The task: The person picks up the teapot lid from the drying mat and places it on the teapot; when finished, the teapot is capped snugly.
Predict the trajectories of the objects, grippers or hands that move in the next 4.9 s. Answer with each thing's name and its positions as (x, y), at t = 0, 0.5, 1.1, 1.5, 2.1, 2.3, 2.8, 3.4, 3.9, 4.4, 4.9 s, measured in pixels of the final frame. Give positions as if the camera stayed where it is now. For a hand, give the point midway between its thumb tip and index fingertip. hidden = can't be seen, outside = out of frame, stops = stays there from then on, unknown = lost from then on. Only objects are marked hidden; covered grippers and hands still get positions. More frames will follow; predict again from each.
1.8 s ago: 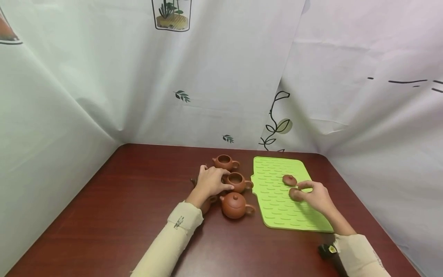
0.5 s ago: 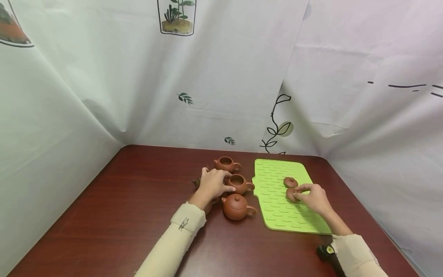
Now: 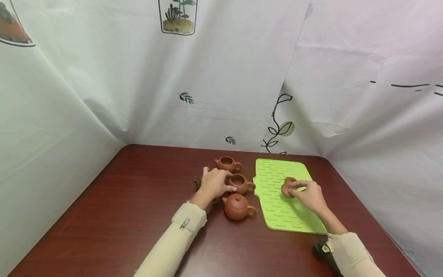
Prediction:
reddish-brown clay teapot lid: (288, 190) (283, 185) (270, 182) (262, 180) (254, 178) (253, 178) (248, 177) (242, 176) (239, 177) stops
right hand: (289, 191) (284, 185) (270, 182) (262, 180) (254, 179) (252, 179) (248, 178) (242, 177) (239, 177) stops

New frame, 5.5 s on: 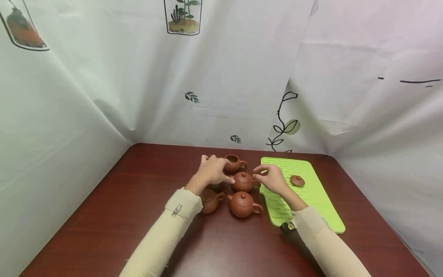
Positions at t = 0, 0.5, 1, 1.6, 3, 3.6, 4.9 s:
reddish-brown clay teapot lid: (297, 181) hidden hidden (297, 180) (295, 180) (288, 176) (274, 169)
left hand: (230, 175) (224, 156) (223, 150) (224, 155) (226, 162) stops
right hand: (251, 176) (270, 173) (286, 172) (297, 176) (295, 179) (289, 175) (275, 168)

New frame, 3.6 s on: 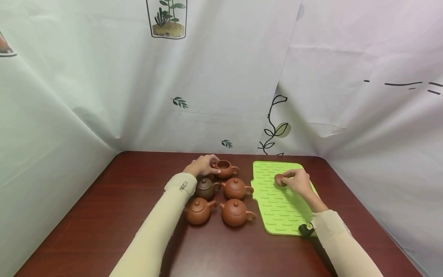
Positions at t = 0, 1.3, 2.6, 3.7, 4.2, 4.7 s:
reddish-brown clay teapot lid: (280, 180) (266, 174) (251, 168) (239, 163) (232, 162) (228, 161)
right hand: (281, 179) (266, 172) (251, 167) (238, 161) (230, 161) (226, 161)

